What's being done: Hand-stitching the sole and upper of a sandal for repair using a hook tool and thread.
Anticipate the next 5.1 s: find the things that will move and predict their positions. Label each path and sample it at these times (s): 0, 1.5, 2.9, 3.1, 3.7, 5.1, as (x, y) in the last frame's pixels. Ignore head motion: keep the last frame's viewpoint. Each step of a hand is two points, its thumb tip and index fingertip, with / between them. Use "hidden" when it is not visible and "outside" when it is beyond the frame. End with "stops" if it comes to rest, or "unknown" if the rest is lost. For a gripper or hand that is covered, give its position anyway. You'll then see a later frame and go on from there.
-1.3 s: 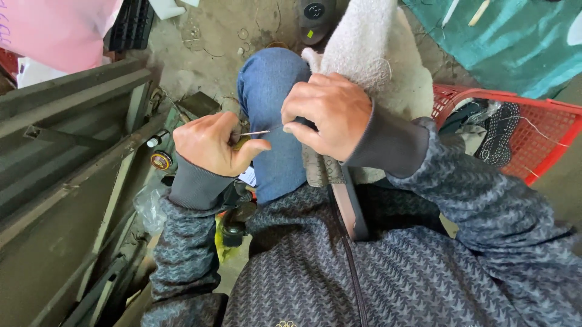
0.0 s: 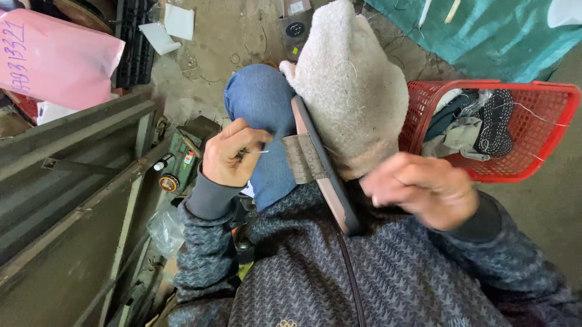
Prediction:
brown slide sandal: (318, 163) (390, 176) (300, 170) (336, 150) (355, 161) (375, 145)
hook awl: (246, 153) (290, 117) (211, 141) (235, 172) (284, 146) (303, 114)
left hand: (254, 141)/(269, 143) (297, 115)/(302, 111) (208, 163)/(206, 140) (227, 199)/(230, 174) (273, 162)/(288, 137) (297, 135)/(308, 116)
right hand: (394, 192)/(384, 197) (386, 233)/(424, 153) (310, 203)/(314, 174) (325, 184)/(338, 128) (337, 190)/(388, 142) (357, 177)/(406, 114)

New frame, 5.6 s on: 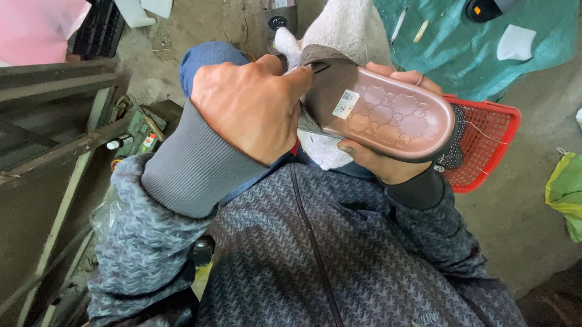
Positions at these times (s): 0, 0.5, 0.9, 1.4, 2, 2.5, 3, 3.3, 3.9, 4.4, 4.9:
brown slide sandal: (371, 107) (375, 107) (322, 143) (317, 150) (320, 138) (315, 139) (266, 163) (270, 160) (271, 155) (281, 157) (287, 156)
hook awl: (296, 74) (298, 85) (264, 138) (221, 137) (229, 128) (230, 129) (234, 134) (236, 137) (240, 135) (231, 143) (232, 147)
dark stitching thread: (368, 95) (368, 95) (368, 95) (368, 95) (368, 95) (368, 95) (368, 95) (368, 95) (288, 107) (282, 116) (282, 118)
left hand: (291, 97)/(290, 94) (304, 106)/(309, 85) (269, 143)/(269, 122) (234, 134)/(234, 134) (244, 125)/(242, 121) (250, 125)/(247, 117) (243, 131)/(242, 130) (247, 127)/(247, 123) (251, 120)/(253, 119) (244, 132)/(226, 147) (244, 136)/(232, 147)
right hand: (349, 143)/(401, 76) (360, 146)/(407, 67) (317, 168)/(345, 119) (316, 162)/(310, 129) (320, 147)/(313, 119) (313, 149)/(308, 121) (321, 127)/(334, 125) (305, 109)/(316, 114) (298, 111)/(298, 95) (298, 117)/(292, 81) (296, 123)/(288, 95)

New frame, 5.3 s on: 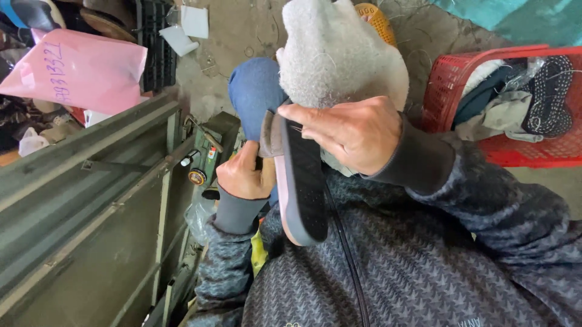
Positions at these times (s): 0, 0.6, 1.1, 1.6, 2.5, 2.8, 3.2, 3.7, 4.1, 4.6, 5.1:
brown slide sandal: (296, 173) (298, 166) (270, 168) (262, 171) (282, 169) (286, 165) (299, 162) (272, 171) (278, 180) (295, 179) (290, 166)
hook awl: (258, 162) (251, 161) (241, 162) (254, 154) (244, 166) (246, 158) (250, 152) (243, 155) (254, 152) (281, 145) (262, 149)
dark stitching thread: (296, 129) (303, 122) hidden hidden hidden hidden hidden hidden (347, 143) (326, 104) (324, 103)
left hand: (268, 151)/(256, 166) (255, 160)/(259, 159) (246, 162)/(240, 159) (271, 147)/(250, 127) (255, 164)/(255, 151) (264, 152)/(261, 147) (264, 144)/(269, 144) (255, 144)/(259, 138) (265, 150)/(268, 137) (273, 149)/(277, 141) (277, 139)/(274, 132)
right hand: (303, 130)/(285, 109) (313, 129)/(297, 102) (299, 166)/(269, 148) (287, 186)/(267, 151) (324, 169)/(302, 128) (298, 180)/(287, 160) (295, 182)/(270, 173) (307, 146)/(300, 122) (351, 105)/(340, 102) (360, 70)/(358, 82) outside

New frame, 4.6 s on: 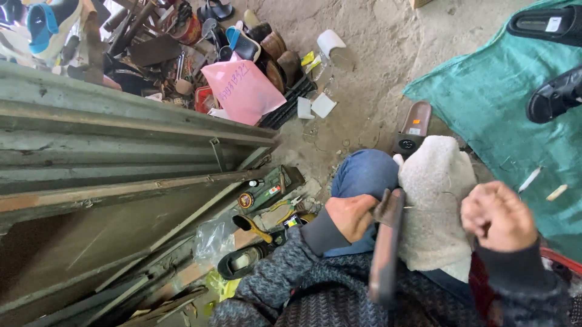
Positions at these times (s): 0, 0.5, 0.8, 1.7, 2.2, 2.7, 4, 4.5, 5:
brown slide sandal: (387, 241) (374, 232) (385, 230) (394, 228) (388, 230) (384, 228) (394, 226) (425, 229) (439, 233)
hook awl: (375, 213) (358, 207) (348, 204) (365, 204) (352, 207) (316, 220) (349, 217) (364, 218) (372, 220)
dark stitching thread: (438, 204) (437, 203) (436, 203) (408, 205) (407, 205) (398, 210) (446, 211) (430, 187) (437, 189)
left hand: (368, 212)/(371, 209) (362, 209)/(364, 202) (358, 208)/(358, 203) (369, 200)/(373, 196) (369, 210)/(356, 207) (336, 225)/(308, 226) (368, 217)/(368, 216) (384, 221)/(385, 223) (393, 223)/(394, 227)
right hand: (480, 197)/(474, 204) (574, 210)/outside (461, 207)/(464, 195) (411, 211)/(411, 195) (416, 208)/(412, 209) (419, 223)/(416, 208) (375, 294)/(381, 247) (413, 290)/(437, 232) (433, 297)/(457, 240)

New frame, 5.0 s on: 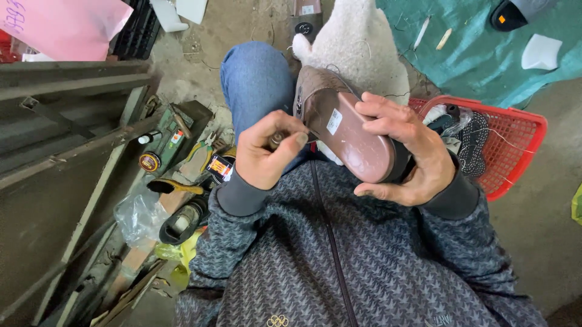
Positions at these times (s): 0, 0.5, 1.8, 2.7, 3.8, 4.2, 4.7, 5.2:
brown slide sandal: (350, 125) (348, 128) (344, 136) (307, 138) (302, 144) (298, 143) (324, 136) (326, 136)
hook awl: (276, 139) (284, 142) (301, 153) (274, 180) (277, 143) (270, 134) (303, 115) (302, 111)
dark stitching thread: (336, 73) (383, 94) (381, 95) (282, 142) (369, 130) (288, 123) (300, 106) (308, 115)
left hand: (301, 134)/(304, 137) (311, 134)/(305, 134) (291, 134)/(287, 104) (274, 163)/(272, 163) (284, 122)/(283, 134) (277, 115)/(275, 120) (310, 87)/(313, 76) (313, 90)/(307, 90)
right hand: (359, 196)/(369, 128) (355, 196)/(367, 133) (345, 197)/(359, 139) (337, 176)/(326, 137) (412, 142)/(420, 115) (323, 136)/(299, 102) (344, 125)/(330, 97) (354, 118)/(343, 89)

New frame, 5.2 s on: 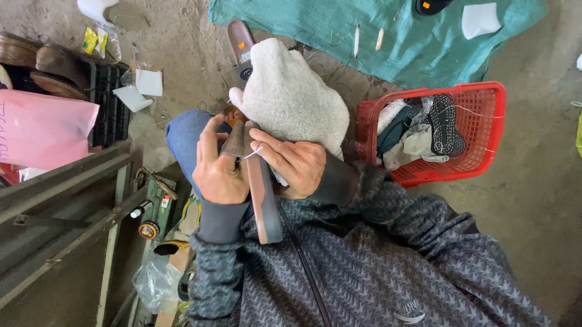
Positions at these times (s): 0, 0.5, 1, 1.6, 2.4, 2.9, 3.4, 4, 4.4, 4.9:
brown slide sandal: (258, 180) (284, 149) (247, 180) (247, 180) (276, 167) (261, 169) (278, 169) (274, 170) (272, 170) (269, 169)
hook awl: (240, 160) (210, 189) (197, 219) (213, 215) (255, 197) (230, 215) hidden hidden hidden hidden
dark stitching thread: (239, 166) (244, 175) (221, 185) (236, 183) (248, 190) (247, 178) hidden hidden hidden hidden
left hand: (242, 141)/(241, 141) (232, 171)/(235, 168) (216, 201)/(225, 200) (233, 202)/(244, 201) (279, 181)/(285, 185) (248, 199)/(254, 203) (216, 226)/(196, 221) (246, 223)/(218, 221) (244, 223)/(218, 221) (231, 229)/(208, 227)
right hand: (270, 161)/(249, 141) (283, 139)/(273, 110) (271, 166)/(267, 149) (344, 179)/(357, 202) (308, 225)/(343, 206) (273, 217)/(277, 183) (302, 220)/(300, 176) (299, 223)/(296, 178) (300, 220)/(294, 177) (293, 223)/(299, 173)

